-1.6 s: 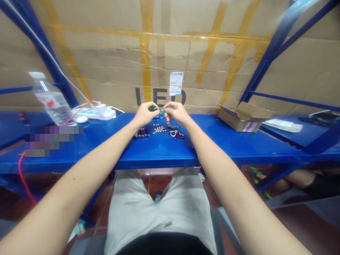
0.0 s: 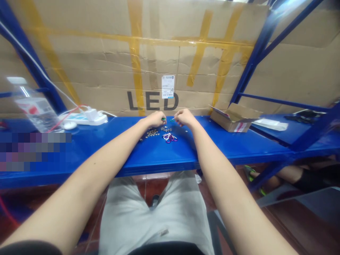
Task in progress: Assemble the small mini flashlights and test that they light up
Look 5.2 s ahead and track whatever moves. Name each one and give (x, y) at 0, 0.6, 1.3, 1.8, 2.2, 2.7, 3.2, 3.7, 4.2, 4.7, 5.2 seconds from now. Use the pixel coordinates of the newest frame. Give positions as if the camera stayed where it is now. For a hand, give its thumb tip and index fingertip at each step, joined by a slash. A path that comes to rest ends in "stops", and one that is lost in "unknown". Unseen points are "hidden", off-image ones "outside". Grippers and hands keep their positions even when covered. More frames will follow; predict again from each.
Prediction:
green mini flashlight: (163, 120) (147, 127) (125, 137) stops
black mini flashlight: hidden (147, 122) (147, 122) (147, 122) (148, 122) (144, 123) (144, 118) (145, 119) (152, 117) (157, 117) (156, 117)
green carabiner clip: (174, 120) (168, 132) (167, 138) stops
left hand: (163, 124)/(165, 125) (130, 124)/(130, 124) (129, 133)/(128, 136) (130, 130)/(129, 132) (144, 118)/(147, 117) (141, 123)/(143, 122) (143, 120)/(146, 119) (142, 120)/(146, 118) (151, 118)/(156, 116) (157, 117)/(161, 116) (157, 119)/(156, 120)
right hand: (175, 119)/(174, 118) (168, 130)/(170, 129) (171, 121)/(170, 122) (168, 127)/(167, 127) (170, 124)/(166, 123) (167, 126)/(165, 128) (168, 129)/(169, 129) (175, 130)/(174, 130) (165, 121)/(166, 123) (160, 119)/(162, 118) (158, 120)/(162, 122)

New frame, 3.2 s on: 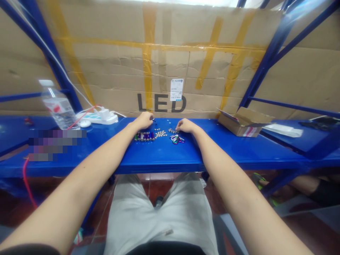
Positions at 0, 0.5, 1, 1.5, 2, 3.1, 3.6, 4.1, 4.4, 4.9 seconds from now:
black mini flashlight: (152, 119) (153, 119) (161, 118) (166, 118) (165, 118) (164, 121) (160, 122) (153, 124) (154, 125) (150, 124)
left hand: (151, 121)/(154, 120) (151, 121)/(154, 119) (159, 119)/(164, 117) (166, 118)/(169, 118) (165, 120)/(164, 121) (168, 119)/(166, 122) (165, 119)/(165, 120) (153, 127)/(155, 128) (151, 127)/(154, 129) (147, 127)/(150, 127)
right hand: (176, 130)/(177, 130) (182, 132)/(181, 131) (173, 123)/(173, 124) (168, 121)/(171, 120) (166, 122)/(171, 123) (169, 118)/(167, 119) (171, 116)/(171, 117) (170, 117)/(170, 119) stops

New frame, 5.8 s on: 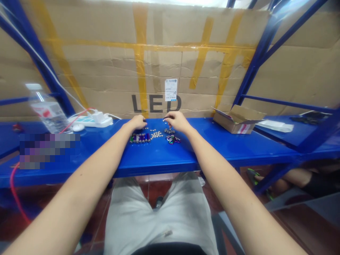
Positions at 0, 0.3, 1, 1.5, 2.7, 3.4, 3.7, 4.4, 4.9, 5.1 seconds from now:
black mini flashlight: (144, 122) (146, 123) (154, 122) (152, 113) (155, 117) (156, 117) (157, 118) (151, 113) (154, 118) (155, 119)
left hand: (146, 124)/(146, 124) (147, 129)/(147, 128) (156, 129)/(155, 130) (158, 113)/(154, 117) (160, 117)/(159, 121) (161, 118)/(160, 122) (162, 120)/(160, 124) (156, 116)/(160, 118) (160, 121)/(162, 124) (162, 121)/(163, 125)
right hand: (165, 119)/(164, 121) (165, 120)/(164, 122) (165, 120)/(165, 122) (165, 119)/(166, 122) (163, 120)/(160, 122) (164, 119)/(162, 124) (165, 119)/(163, 124) (167, 129)/(166, 128) (170, 137)/(170, 135) (169, 127)/(169, 125)

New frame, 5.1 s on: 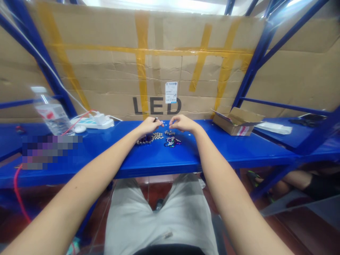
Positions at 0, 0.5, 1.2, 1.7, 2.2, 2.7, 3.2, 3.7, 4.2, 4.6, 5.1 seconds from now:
black mini flashlight: (156, 120) (157, 120) (148, 115) (125, 137) (129, 141) (129, 141) (129, 141) (129, 141) (129, 141) (129, 141) hidden
purple mini flashlight: hidden hidden (149, 139) (149, 139) (149, 139) (149, 139) (149, 139) (149, 139) (150, 135) (149, 135) (163, 121)
left hand: (162, 123)/(164, 127) (165, 122)/(162, 128) (151, 118)/(152, 114) (130, 137)/(128, 135) (130, 133)/(129, 133) (131, 129)/(128, 130) (131, 131)/(130, 131) (149, 132)/(148, 131) (150, 142)/(152, 134) (148, 143)/(152, 134) (163, 129)/(162, 117)
right hand: (169, 129)/(169, 127) (163, 124)/(163, 123) (175, 126)/(175, 125) (174, 131)/(175, 132) unknown

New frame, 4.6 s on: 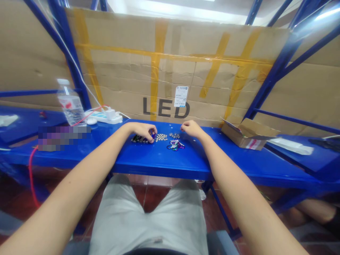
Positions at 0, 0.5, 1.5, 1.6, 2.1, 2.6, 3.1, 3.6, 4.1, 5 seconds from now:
purple mini flashlight: (154, 135) (169, 123) (176, 122) (176, 122) (176, 122) (176, 123) (176, 124) (175, 126) (173, 127) (171, 128)
left hand: (152, 142)/(156, 134) (168, 130)/(169, 118) (157, 141)/(158, 140) (158, 141)/(158, 141) (157, 138)/(158, 138) (155, 135)/(156, 136) (156, 138)/(158, 138) (153, 136)/(155, 136) stops
right hand: (183, 128)/(181, 131) (170, 128)/(170, 131) (175, 127)/(175, 123) (175, 127)/(175, 123) (174, 128)/(175, 124) (175, 128)/(175, 124) (175, 130)/(174, 127) (174, 130)/(173, 128) stops

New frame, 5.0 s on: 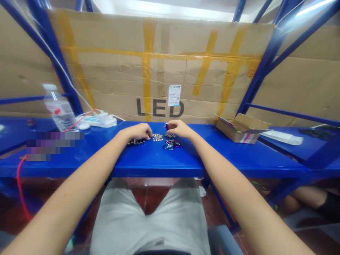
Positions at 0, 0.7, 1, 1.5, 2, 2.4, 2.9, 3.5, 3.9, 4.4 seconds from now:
left hand: (148, 139)/(152, 138) (166, 127)/(169, 126) (166, 127)/(169, 126) (165, 127)/(167, 125) (165, 126)/(168, 124) (163, 124)/(165, 124) (152, 135)/(154, 136) (152, 138)/(153, 139) (153, 138)/(154, 139) (150, 138)/(152, 140)

